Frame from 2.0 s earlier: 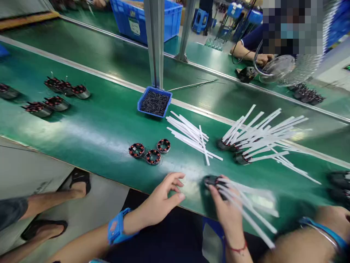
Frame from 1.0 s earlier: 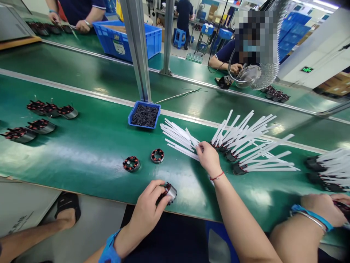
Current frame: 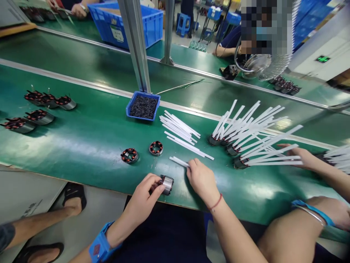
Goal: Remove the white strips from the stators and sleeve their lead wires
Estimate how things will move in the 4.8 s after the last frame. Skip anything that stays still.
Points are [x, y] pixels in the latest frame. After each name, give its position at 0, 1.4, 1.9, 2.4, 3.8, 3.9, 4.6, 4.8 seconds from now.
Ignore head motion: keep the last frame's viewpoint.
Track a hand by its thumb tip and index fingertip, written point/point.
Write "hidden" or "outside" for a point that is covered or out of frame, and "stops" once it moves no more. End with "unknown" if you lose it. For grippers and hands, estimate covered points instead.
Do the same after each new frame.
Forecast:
copper-wound stator: [166, 185] [166, 182] [168, 186] [172, 188] [167, 181] [167, 182] [164, 186] [165, 187]
white strip: [183, 162] [192, 206] [197, 214] [195, 208] [182, 193] [183, 192] [188, 190] [185, 197]
white strip: [178, 162] [188, 153] [188, 153] [188, 153] [188, 153] [188, 153] [183, 153] [187, 176]
left hand: [163, 184]/[164, 187] [159, 186]/[163, 185] [160, 190]/[164, 193] [161, 192]/[165, 196] [165, 188]/[164, 186] [165, 188]/[164, 186] [161, 191]/[162, 188] [161, 194]/[163, 186]
right hand: [190, 168]/[189, 170] [172, 180]/[172, 186] [175, 189]/[175, 194] [181, 189]/[179, 189] [173, 189]/[173, 193] [174, 190]/[172, 192] [189, 156]/[188, 157] [194, 177]/[187, 176]

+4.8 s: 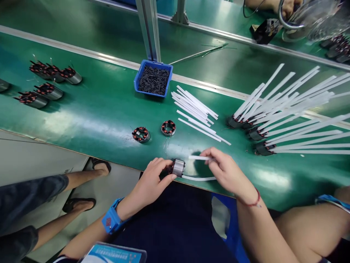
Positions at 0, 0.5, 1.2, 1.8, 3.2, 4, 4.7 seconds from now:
white strip: [198, 178] [186, 178] hidden hidden [201, 179] hidden hidden
white strip: [201, 158] [188, 166] [189, 173] [188, 175] [200, 174] hidden hidden
white strip: [205, 128] [205, 128] [205, 128] [205, 128] [199, 135] [186, 173] [185, 172]
left hand: [174, 173]/[175, 166] [171, 175]/[174, 167] [168, 171]/[173, 176] [169, 173]/[171, 174] [171, 170]/[172, 168] [165, 170]/[172, 165] [163, 171]/[166, 173]
right hand: [209, 160]/[201, 158] [187, 173]/[179, 175] [180, 174]/[178, 176] [178, 175]/[182, 179] [204, 139]/[203, 139] [182, 169]/[181, 170] [176, 173]/[178, 175]

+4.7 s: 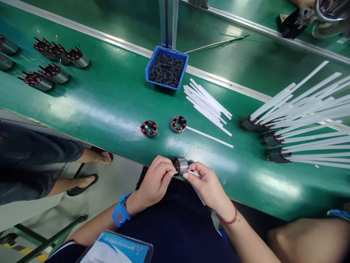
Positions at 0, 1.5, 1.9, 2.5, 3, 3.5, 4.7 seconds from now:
white strip: [210, 137] [195, 167] [194, 170] [192, 176] [202, 192] [207, 173] hidden
white strip: hidden hidden hidden [212, 122] [212, 122] [212, 133] [202, 171]
right hand: [184, 174]/[186, 175] [204, 170]/[196, 170] [183, 169]/[181, 175] [184, 174]/[182, 175] [199, 175]/[187, 170] [219, 113]/[215, 109] [210, 174]/[201, 174]

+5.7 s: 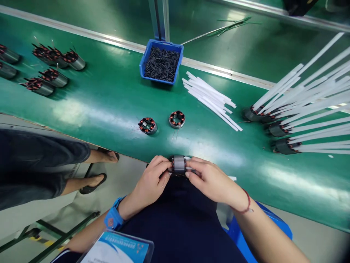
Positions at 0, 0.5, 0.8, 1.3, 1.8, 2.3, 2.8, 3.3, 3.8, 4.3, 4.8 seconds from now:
white strip: [192, 169] [191, 170] [191, 171] [190, 169] [198, 170] [206, 172] hidden hidden hidden hidden hidden
white strip: hidden hidden hidden hidden [211, 113] [204, 107] [200, 165] [197, 165] [190, 170] [189, 171] [190, 183]
left hand: [169, 170]/[174, 170] [168, 172]/[173, 173] [168, 176]/[175, 177] [176, 167]/[175, 164] [175, 170]/[175, 169] [174, 170]/[173, 170] [173, 171]/[174, 164] [174, 171]/[175, 163] [170, 170]/[173, 172] [171, 172]/[172, 172] [177, 172]/[175, 169]
right hand: [189, 173]/[184, 176] [182, 174]/[181, 172] [182, 174]/[179, 172] [185, 168]/[186, 169] [195, 175]/[183, 172] [212, 111]/[211, 112] [212, 171]/[205, 172] [207, 170]/[202, 170] [185, 172]/[183, 173] [183, 171]/[186, 172] [188, 172]/[180, 166]

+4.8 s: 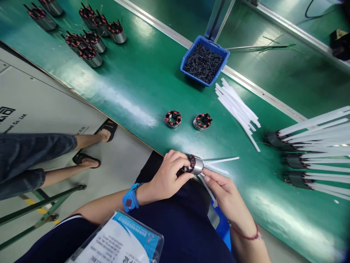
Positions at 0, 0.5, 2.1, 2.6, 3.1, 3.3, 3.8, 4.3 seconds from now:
copper-wound stator: [195, 164] [195, 154] hidden hidden hidden hidden hidden hidden
copper-wound stator: [173, 118] [173, 118] [173, 118] [173, 118] [173, 118] [173, 118] [176, 120] [194, 134]
white strip: [208, 187] [247, 200] hidden hidden hidden hidden hidden hidden
left hand: [192, 172]/[191, 169] [190, 153]/[196, 154] unknown
right hand: [204, 176]/[195, 167] [257, 183]/[261, 167] [280, 172]/[316, 170] [246, 122]/[276, 104] [243, 123]/[261, 109] [238, 124]/[244, 111] [206, 138]/[201, 120] [207, 75]/[204, 67]

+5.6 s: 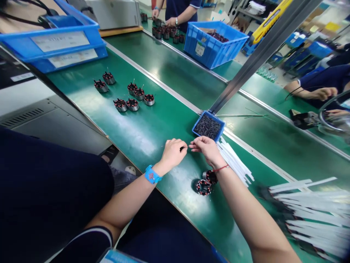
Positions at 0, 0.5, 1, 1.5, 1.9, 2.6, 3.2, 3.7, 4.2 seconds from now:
copper-wound stator: [182, 150] [183, 148] [183, 148] [183, 148] [183, 149] [183, 149] [182, 149] [182, 150] [176, 155]
small black sleeve: [191, 146] [190, 146] [191, 146] [191, 146] [190, 146] [190, 148] [189, 148] [186, 147] [182, 153]
left hand: [185, 148]/[186, 151] [184, 148]/[186, 151] [184, 148]/[186, 151] [184, 147]/[186, 151] [184, 147]/[185, 151] [184, 148]/[186, 151] [184, 147]/[185, 151] [184, 148]/[185, 151] [179, 159]/[177, 148]
right hand: [193, 140]/[193, 143] [191, 142]/[193, 144] [192, 143]/[193, 144] [192, 143]/[193, 144] [192, 142]/[193, 144] [190, 145]/[190, 147] [190, 148]/[189, 150] [187, 147]/[186, 147] [181, 150]/[183, 153]

